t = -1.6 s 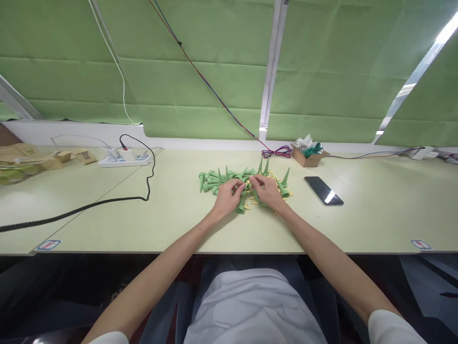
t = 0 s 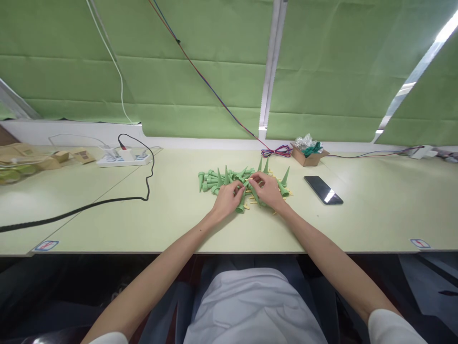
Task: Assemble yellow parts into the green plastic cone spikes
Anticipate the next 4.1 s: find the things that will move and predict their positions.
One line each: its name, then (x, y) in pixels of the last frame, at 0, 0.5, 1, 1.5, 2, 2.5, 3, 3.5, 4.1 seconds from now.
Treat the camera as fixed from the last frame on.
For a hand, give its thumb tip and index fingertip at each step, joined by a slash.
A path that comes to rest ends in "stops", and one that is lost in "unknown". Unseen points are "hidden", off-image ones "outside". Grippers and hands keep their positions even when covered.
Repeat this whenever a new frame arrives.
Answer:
green plastic cone spike: (241, 204) (241, 207) (242, 209) (243, 208) (244, 207) (243, 202) (238, 193) stops
left hand: (244, 188)/(245, 191) (245, 189)/(245, 196) (249, 198)/(245, 205) (249, 199)/(245, 207) (249, 197)/(249, 203) (249, 190)/(247, 197) (241, 183)/(242, 190) stops

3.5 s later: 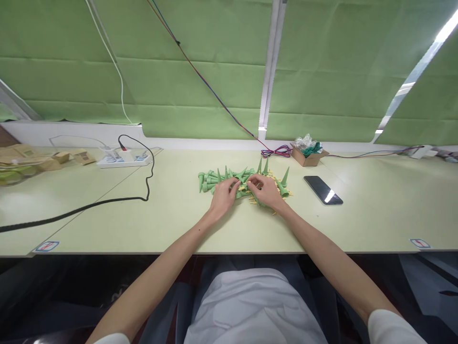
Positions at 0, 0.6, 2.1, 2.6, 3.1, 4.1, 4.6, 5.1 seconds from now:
right hand: (249, 183)/(248, 185) (249, 183)/(248, 185) (245, 187)/(242, 190) (245, 187)/(243, 190) (244, 186)/(245, 193) (245, 187)/(242, 188) (243, 185)/(251, 195) (243, 185)/(252, 195)

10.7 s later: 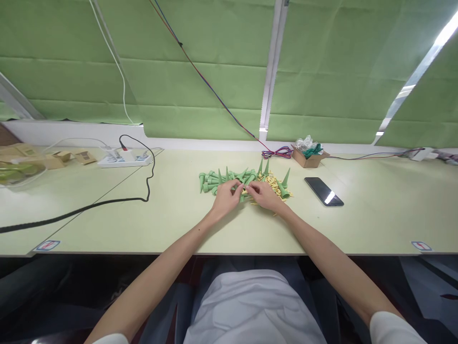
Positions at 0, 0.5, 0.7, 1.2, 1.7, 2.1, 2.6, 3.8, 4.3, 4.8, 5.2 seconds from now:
right hand: (246, 187)/(255, 195) (245, 187)/(246, 191) (246, 187)/(248, 193) (247, 187)/(255, 195) (246, 186)/(253, 195) (247, 186)/(253, 196) (246, 186)/(252, 197) (247, 184)/(255, 194) (246, 186)/(255, 195) (246, 185)/(251, 197) (247, 185)/(255, 194)

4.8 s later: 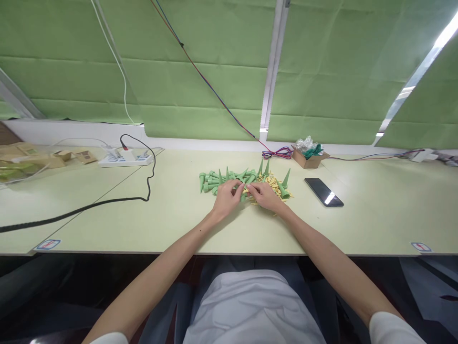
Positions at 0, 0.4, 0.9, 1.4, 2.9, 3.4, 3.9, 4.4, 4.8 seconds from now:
green plastic cone spike: (243, 197) (242, 197) (243, 198) (243, 198) (243, 199) (244, 195) (247, 199) (248, 200) (248, 207)
left hand: (244, 185)/(244, 191) (245, 184)/(243, 191) (244, 185)/(244, 191) (244, 185)/(244, 191) (244, 188)/(245, 191) (244, 183)/(244, 189) (246, 180)/(246, 190) (248, 183)/(248, 193) (251, 195)/(252, 202)
right hand: (246, 185)/(251, 197) (247, 186)/(255, 194) (247, 186)/(251, 197) (247, 185)/(253, 197) (247, 186)/(255, 196) (250, 179)/(255, 192) (252, 177)/(254, 190) (252, 178)/(254, 191) (249, 182)/(251, 191)

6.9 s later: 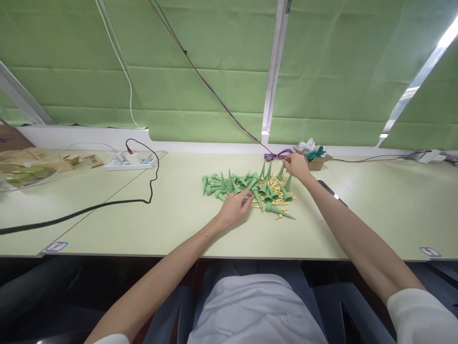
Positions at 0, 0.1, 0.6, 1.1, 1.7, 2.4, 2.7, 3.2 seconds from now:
green plastic cone spike: (288, 183) (288, 183) (288, 183) (288, 183) (287, 183) (271, 182) (258, 190) (251, 190)
right hand: (285, 161)/(283, 164) (285, 161)/(282, 164) (282, 164)/(279, 168) (278, 164)/(281, 165) (285, 169)/(282, 174) (277, 161)/(267, 170) (257, 171)/(246, 180) (265, 188)/(264, 187)

